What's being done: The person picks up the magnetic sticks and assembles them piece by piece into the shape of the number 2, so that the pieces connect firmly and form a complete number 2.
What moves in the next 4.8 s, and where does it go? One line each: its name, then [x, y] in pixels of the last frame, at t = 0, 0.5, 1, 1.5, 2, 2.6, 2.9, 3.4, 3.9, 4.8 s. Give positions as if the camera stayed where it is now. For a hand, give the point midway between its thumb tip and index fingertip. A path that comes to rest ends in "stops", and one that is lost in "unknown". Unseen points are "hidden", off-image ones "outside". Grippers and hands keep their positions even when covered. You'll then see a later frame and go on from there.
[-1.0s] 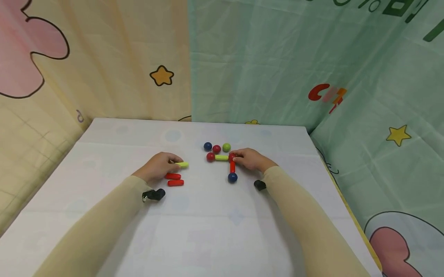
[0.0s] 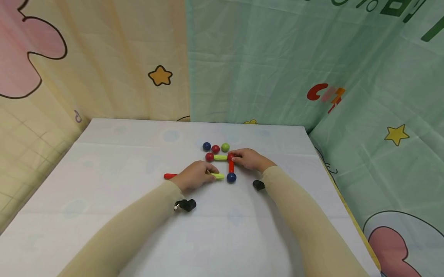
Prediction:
left hand: [215, 178] [219, 179] [220, 178] [220, 178] [219, 179] [219, 178] [219, 175] [202, 146] stops

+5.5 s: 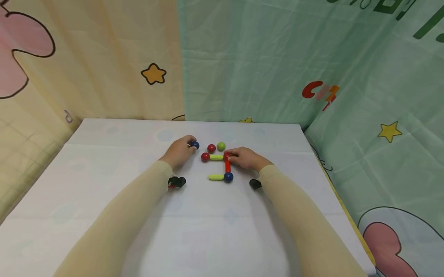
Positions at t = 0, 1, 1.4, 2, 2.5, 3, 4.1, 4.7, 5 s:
blue magnetic ball: [195, 145] [192, 163] [195, 169] [195, 173] [197, 174] [198, 174] stops
left hand: [194, 145] [191, 164] [194, 170] [195, 174] [197, 176] [199, 176] stops
right hand: [224, 157] [226, 154] [225, 166] [224, 180] [224, 180] [224, 179] [221, 179] stops

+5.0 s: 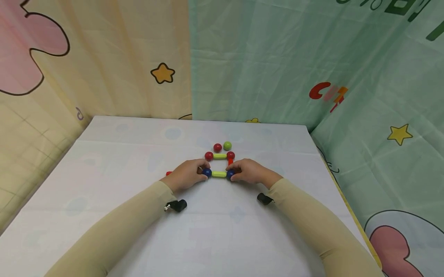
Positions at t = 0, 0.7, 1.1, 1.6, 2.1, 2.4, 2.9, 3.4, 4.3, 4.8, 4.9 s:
red magnetic stick: [169, 173] hidden hidden [177, 175] [176, 175] [177, 175] [177, 174] [177, 175] [188, 171] [197, 179] [198, 180]
left hand: [207, 175] [204, 172] [185, 170] [175, 175] [175, 176] [175, 175] [175, 176] [175, 175] [187, 173] [197, 181] [199, 182]
right hand: [227, 176] [227, 174] [232, 161] [229, 154] stops

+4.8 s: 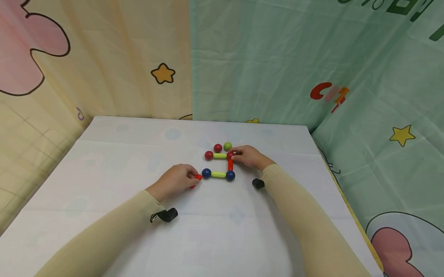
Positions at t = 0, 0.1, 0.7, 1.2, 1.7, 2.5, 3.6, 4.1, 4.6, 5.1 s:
red magnetic stick: [196, 180] [198, 181] [203, 183] [204, 184] [204, 183] [205, 185] [209, 185] stops
left hand: [197, 181] [199, 182] [203, 183] [203, 182] [203, 176] [204, 177] [208, 176] [209, 176] [206, 166] [206, 148]
right hand: [228, 156] [228, 156] [228, 156] [229, 156] [229, 155] [229, 155] [230, 155] [234, 157] [232, 173] [232, 175]

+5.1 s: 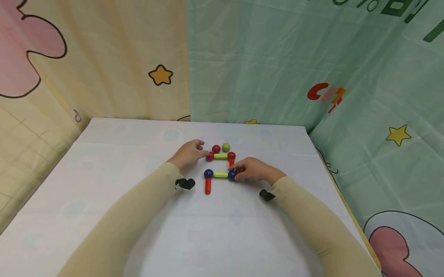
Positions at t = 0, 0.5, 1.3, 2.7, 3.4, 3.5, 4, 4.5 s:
yellow-green magnetic stick: [221, 175] [221, 175] [221, 175] [219, 175] [215, 174] [214, 174] [210, 172] [208, 170]
blue magnetic ball: [209, 174] [209, 174] [209, 174] [207, 174] [203, 173] [202, 173] [198, 171] [196, 169]
red magnetic stick: [207, 186] [207, 186] [207, 186] [207, 186] [203, 185] [201, 185] [198, 183] [196, 180]
red magnetic ball: [216, 148] [216, 148] [216, 149] [198, 162] [193, 184] [193, 186] [192, 192] [190, 192]
magnetic stick-and-ball assembly: [228, 162] [228, 162] [228, 162] [228, 161] [223, 160] [222, 159] [219, 158] [216, 157]
left hand: [205, 150] [211, 147] [216, 148] [196, 162] [193, 186] [193, 189] [192, 195] [190, 194]
right hand: [230, 176] [232, 177] [232, 177] [229, 175] [224, 175] [223, 174] [219, 172] [217, 170]

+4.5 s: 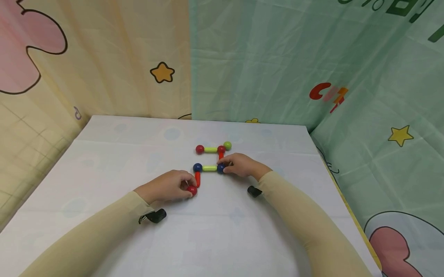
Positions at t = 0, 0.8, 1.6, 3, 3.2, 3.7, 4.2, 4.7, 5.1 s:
left hand: [192, 193] [192, 193] [192, 192] [193, 191] [194, 191] [194, 191] [194, 191] [188, 184] [175, 183]
right hand: [218, 169] [196, 167] [194, 167] [195, 167] [195, 167] [212, 163] [216, 168] [215, 164] [215, 164]

